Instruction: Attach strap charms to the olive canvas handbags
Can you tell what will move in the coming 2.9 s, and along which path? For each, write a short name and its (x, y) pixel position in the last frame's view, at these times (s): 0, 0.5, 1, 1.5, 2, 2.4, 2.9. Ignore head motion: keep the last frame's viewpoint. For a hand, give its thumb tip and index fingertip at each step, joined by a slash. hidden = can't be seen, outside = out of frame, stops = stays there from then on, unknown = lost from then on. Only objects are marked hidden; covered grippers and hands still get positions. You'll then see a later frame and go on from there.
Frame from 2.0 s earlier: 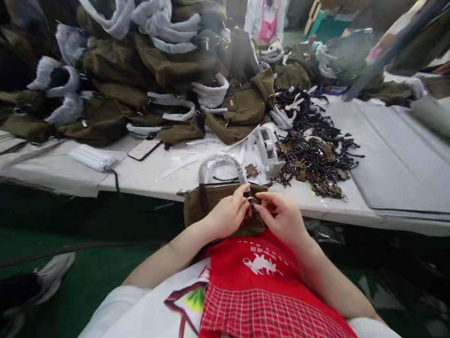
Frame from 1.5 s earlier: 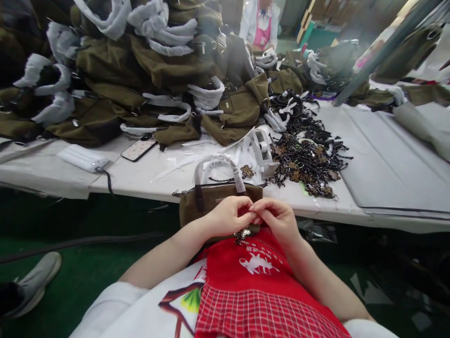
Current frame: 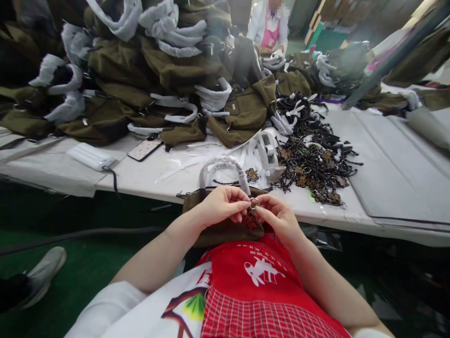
gold charm with dark braided cord: (252, 214) (252, 205) (248, 215) (251, 211) (237, 209) (249, 199) (243, 209)
left hand: (256, 206)/(249, 207) (250, 197)/(251, 203) (247, 211)/(250, 214) (247, 193)/(238, 187) (252, 177)/(244, 181) (250, 191)/(247, 196) (240, 193)/(237, 199)
right hand: (256, 207)/(255, 206) (262, 197)/(260, 205) (255, 205)/(254, 216) (257, 204)/(263, 216) (246, 197)/(249, 204) (254, 196)/(257, 201) (253, 193)/(250, 201)

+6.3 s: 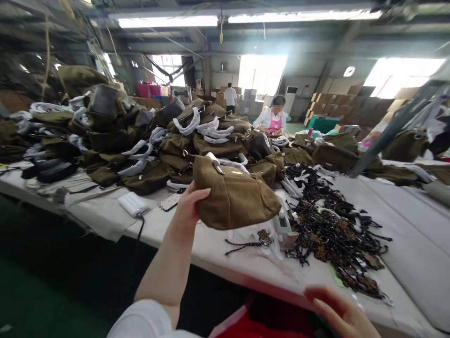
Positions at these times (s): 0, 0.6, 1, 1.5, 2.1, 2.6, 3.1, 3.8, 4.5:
olive canvas handbag with white-wrapped handles: (233, 195) (235, 292) (249, 291) (247, 290) (247, 296) (241, 315) (236, 307) (233, 303) (232, 303)
left hand: (208, 191)/(208, 177) (198, 265)/(190, 249) (227, 257)/(222, 255) (227, 305)/(236, 314) (232, 279)/(232, 273) (240, 283)/(239, 286) (230, 285)/(232, 283) (229, 277)/(232, 274) (219, 287)/(220, 290)
right hand: (312, 300)/(303, 293) (267, 269)/(266, 253) (277, 274)/(275, 258) (267, 292)/(264, 294) (236, 333)/outside (234, 305)/(229, 311) (252, 295)/(250, 301) (239, 304)/(239, 303) (278, 278)/(277, 286)

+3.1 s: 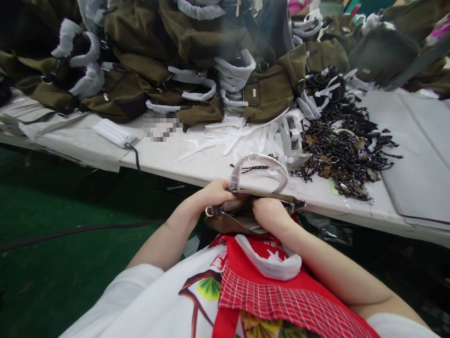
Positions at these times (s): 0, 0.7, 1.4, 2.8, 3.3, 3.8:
olive canvas handbag with white-wrapped handles: (245, 213) (242, 211) (242, 214) (240, 216) (254, 226) (258, 238)
light green tape strip trailing from a roll: (334, 187) (334, 187) (334, 187) (339, 191) (343, 179) (345, 187)
left hand: (239, 199)/(240, 197) (237, 193)/(240, 191) (228, 201)/(229, 203) (239, 200)/(234, 201) (274, 209)/(252, 227) (288, 235)/(283, 235)
right hand: (257, 204)/(255, 207) (246, 210)/(245, 209) (289, 192)/(286, 198) (338, 198)/(348, 198) (343, 182)/(350, 185) (347, 188)/(343, 192)

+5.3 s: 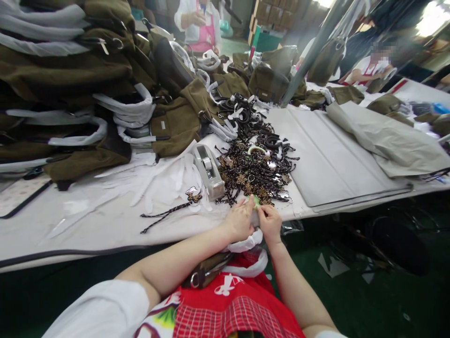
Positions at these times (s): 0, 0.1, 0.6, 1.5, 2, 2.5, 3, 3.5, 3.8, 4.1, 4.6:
light green tape strip trailing from a roll: (256, 201) (256, 201) (254, 200) (254, 202) (265, 188) (276, 151) (241, 199) (237, 200) (236, 198) stops
left hand: (251, 226)/(255, 196) (251, 226)/(256, 197) (251, 226)/(256, 199) (250, 219)/(256, 207) (254, 217)/(257, 205) (253, 223)/(256, 212) (237, 206)/(245, 219) (231, 231)/(230, 239) (222, 227)/(220, 235) (218, 222)/(216, 235) (218, 211)/(213, 224)
right hand: (259, 208)/(257, 212) (259, 207)/(257, 212) (258, 208)/(257, 213) (259, 207)/(257, 213) (276, 181)/(274, 187) (290, 139)/(289, 149) (235, 233)/(236, 236) (230, 219)/(221, 218) (226, 219)/(227, 223) (222, 223)/(225, 228) (219, 216)/(219, 224)

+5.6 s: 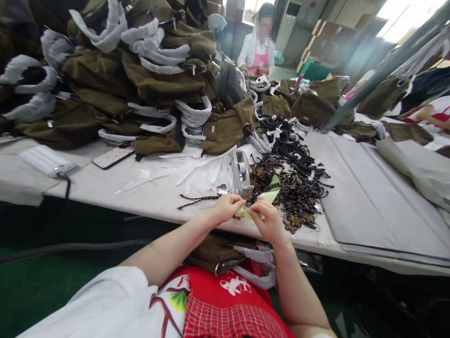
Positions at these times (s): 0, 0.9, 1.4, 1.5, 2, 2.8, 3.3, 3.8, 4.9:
light green tape strip trailing from a roll: (267, 197) (268, 195) (269, 197) (267, 196) (263, 196) (268, 195) (269, 192) (271, 188) (272, 185)
small piece of light green tape: hidden hidden hidden hidden (231, 200) (253, 209) (252, 202) (256, 203) (257, 192)
left hand: (247, 200)/(242, 209) (253, 200)/(247, 208) (254, 206)/(252, 209) (254, 207)/(252, 210) (234, 189)/(232, 194) (257, 203)/(254, 205) (254, 194)/(254, 200) (263, 191)/(261, 197) (265, 180)/(264, 184)
right hand: (251, 211)/(251, 217) (252, 207)/(254, 212) (255, 205)/(256, 206) (254, 205)/(256, 209) (256, 204)/(257, 206) (258, 200)/(260, 205) (262, 200)/(264, 205) (266, 198)/(267, 201) (271, 188)/(271, 192)

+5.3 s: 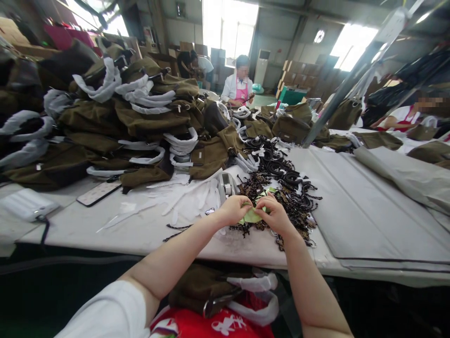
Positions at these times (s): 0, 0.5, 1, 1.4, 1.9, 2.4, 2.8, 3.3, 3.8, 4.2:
olive canvas handbag with white-wrapped handles: (205, 289) (205, 289) (205, 289) (205, 289) (205, 289) (198, 297) (163, 300) (153, 287) (149, 291) (149, 288)
light green tape strip trailing from a roll: (259, 210) (267, 205) (263, 203) (265, 201) (272, 207) stops
small piece of light green tape: (247, 217) (237, 201) (249, 211) (258, 210) (208, 207) (155, 205) (154, 207) (154, 207) (150, 205) (147, 201)
left hand: (249, 207)/(253, 209) (243, 193)/(246, 197) (259, 202)/(260, 203) (257, 198)/(259, 200) (178, 180)/(183, 179) (137, 208)/(140, 200) (140, 292)/(154, 296) (135, 280)/(133, 290) (117, 332)/(142, 257) (118, 328)/(140, 257)
right hand: (255, 209)/(259, 213) (271, 206)/(271, 209) (258, 205)/(263, 208) (265, 206)/(265, 210) unknown

